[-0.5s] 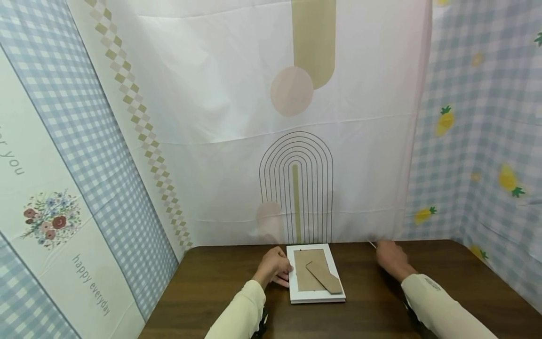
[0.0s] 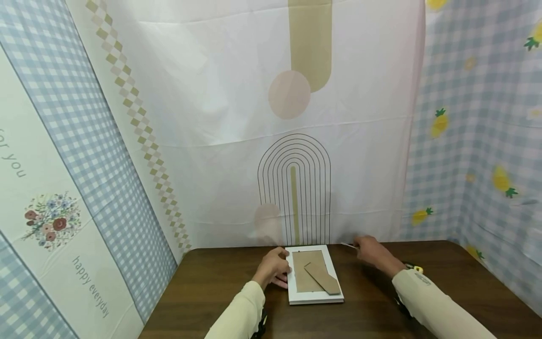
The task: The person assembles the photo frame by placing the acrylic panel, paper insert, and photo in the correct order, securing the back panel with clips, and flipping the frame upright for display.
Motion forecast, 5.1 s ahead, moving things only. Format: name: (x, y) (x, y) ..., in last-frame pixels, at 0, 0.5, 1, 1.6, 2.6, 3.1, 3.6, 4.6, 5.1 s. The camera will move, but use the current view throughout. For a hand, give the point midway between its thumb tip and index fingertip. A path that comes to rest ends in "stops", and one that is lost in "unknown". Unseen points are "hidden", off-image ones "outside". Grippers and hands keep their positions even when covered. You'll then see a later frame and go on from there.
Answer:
screwdriver with black and yellow handle: (385, 258) (377, 255) (372, 254) (372, 259) (374, 264) (374, 264) (374, 263) (369, 251) (363, 245)
right hand: (358, 250) (346, 249) (335, 255) (330, 259) stops

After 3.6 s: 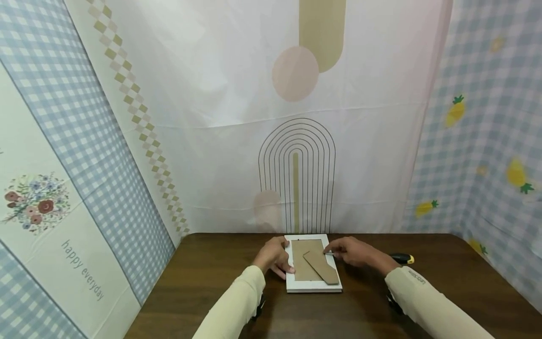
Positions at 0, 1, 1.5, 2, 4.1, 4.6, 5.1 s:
screwdriver with black and yellow handle: (376, 256) (371, 244) (366, 237) hidden (335, 231) (341, 233) hidden

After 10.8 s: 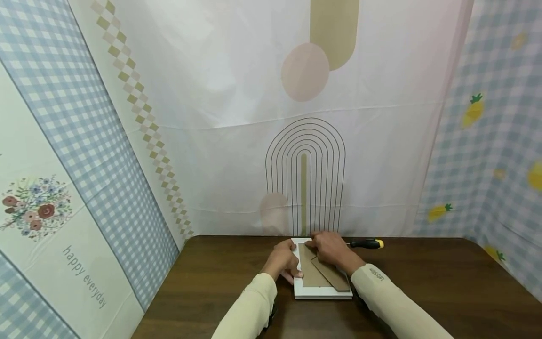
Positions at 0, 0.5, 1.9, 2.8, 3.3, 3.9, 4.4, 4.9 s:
right hand: (313, 244) (312, 245) (313, 245) (312, 245) (315, 247) (320, 249) (323, 250) (316, 256)

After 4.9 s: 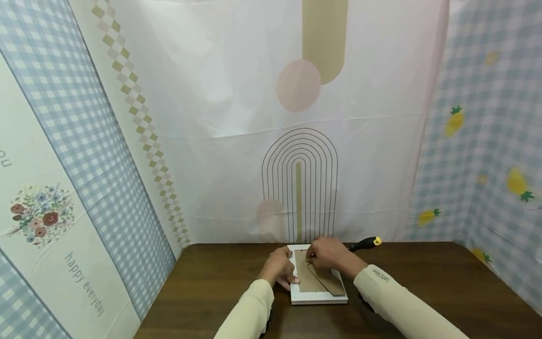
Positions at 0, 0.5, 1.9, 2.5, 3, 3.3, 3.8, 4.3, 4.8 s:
screwdriver with black and yellow handle: (346, 250) (342, 253) (341, 258) (336, 256) (336, 256) (336, 256) (336, 256) (340, 259) (342, 261)
right hand: (312, 261) (304, 267) stops

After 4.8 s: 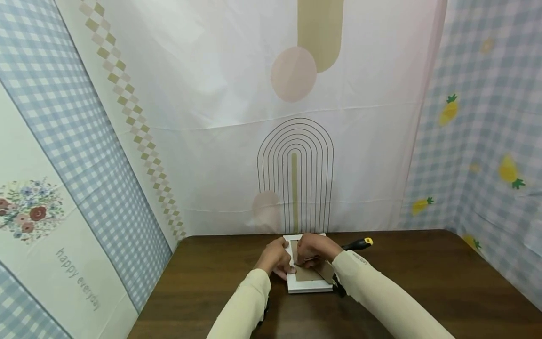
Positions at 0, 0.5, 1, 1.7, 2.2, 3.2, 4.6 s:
screwdriver with black and yellow handle: (338, 250) (339, 252) (340, 254) (342, 258) (348, 258) (356, 261) (362, 269)
right hand: (302, 259) (303, 260) (303, 261) (304, 263) (308, 265) (315, 271) (318, 282)

